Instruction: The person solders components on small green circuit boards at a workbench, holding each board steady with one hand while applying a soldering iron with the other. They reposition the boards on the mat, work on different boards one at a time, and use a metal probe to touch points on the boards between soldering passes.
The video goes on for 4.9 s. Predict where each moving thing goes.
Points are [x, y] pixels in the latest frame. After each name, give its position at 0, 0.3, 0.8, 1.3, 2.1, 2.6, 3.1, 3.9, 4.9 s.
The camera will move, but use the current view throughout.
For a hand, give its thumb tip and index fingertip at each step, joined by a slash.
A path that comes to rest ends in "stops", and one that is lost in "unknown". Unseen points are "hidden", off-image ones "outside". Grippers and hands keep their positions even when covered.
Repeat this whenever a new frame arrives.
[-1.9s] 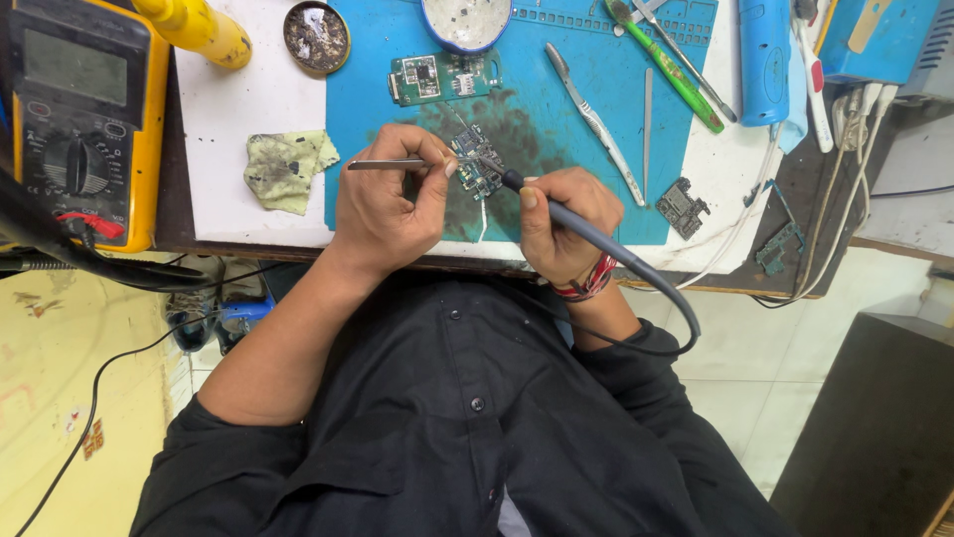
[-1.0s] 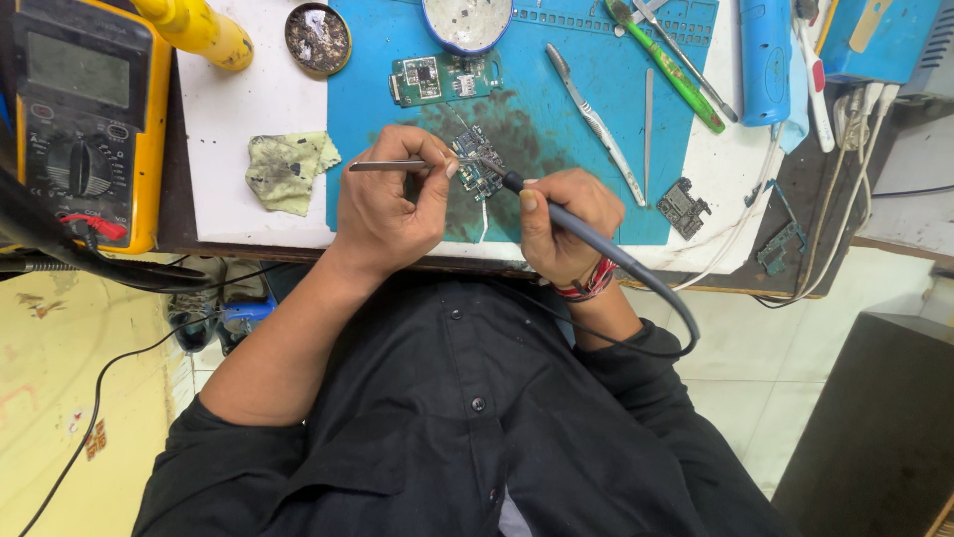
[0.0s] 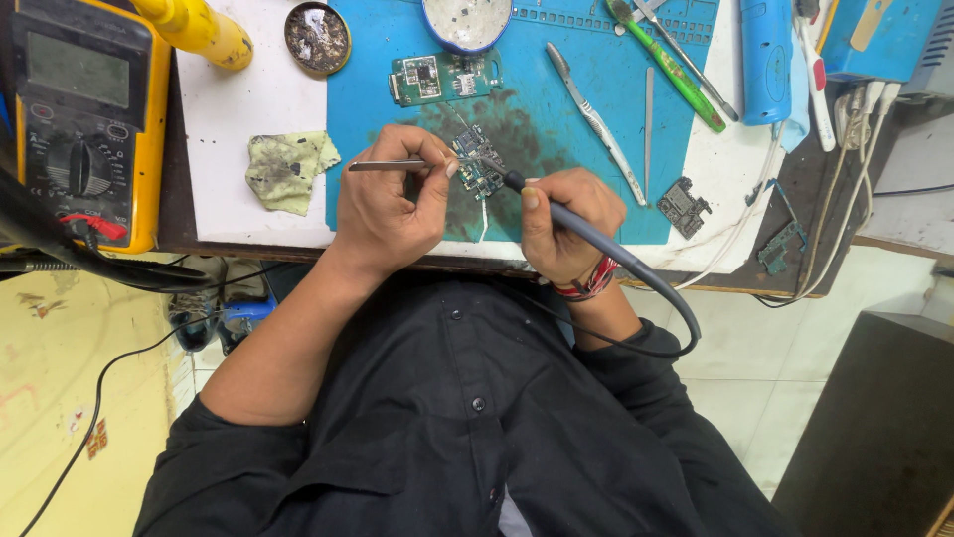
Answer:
right hand: [527, 182]/[540, 188] [529, 182]/[540, 188] [530, 183]/[541, 190] [531, 182]/[543, 189] [530, 183]/[540, 191] [531, 184]/[541, 194] [531, 185]/[541, 194] [540, 178]/[547, 179] [552, 190]/[548, 181]

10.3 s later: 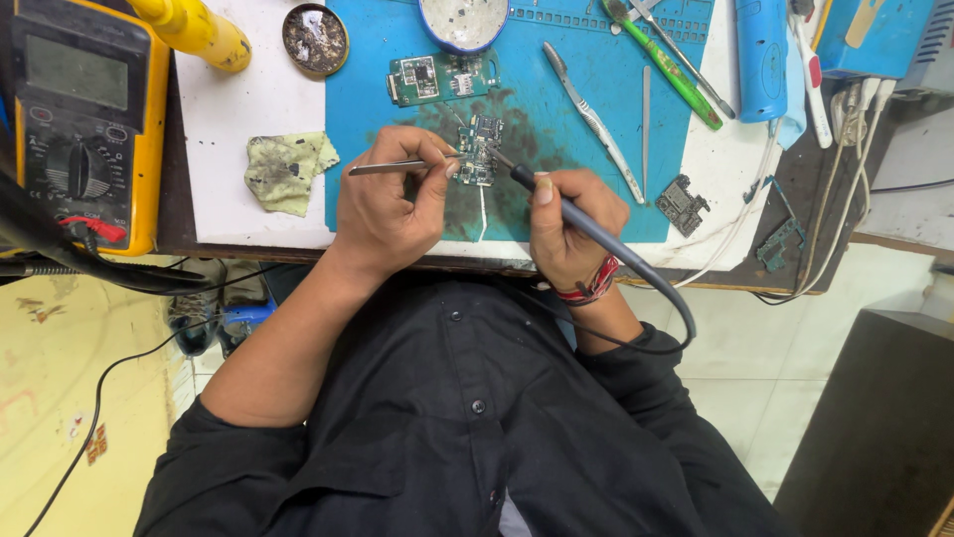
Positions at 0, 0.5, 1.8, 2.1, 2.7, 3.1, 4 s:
grey soldering iron: [569, 212] [519, 184] [558, 217] stops
right hand: [541, 182]/[542, 177] [492, 183]/[508, 144] [528, 186]/[534, 185] stops

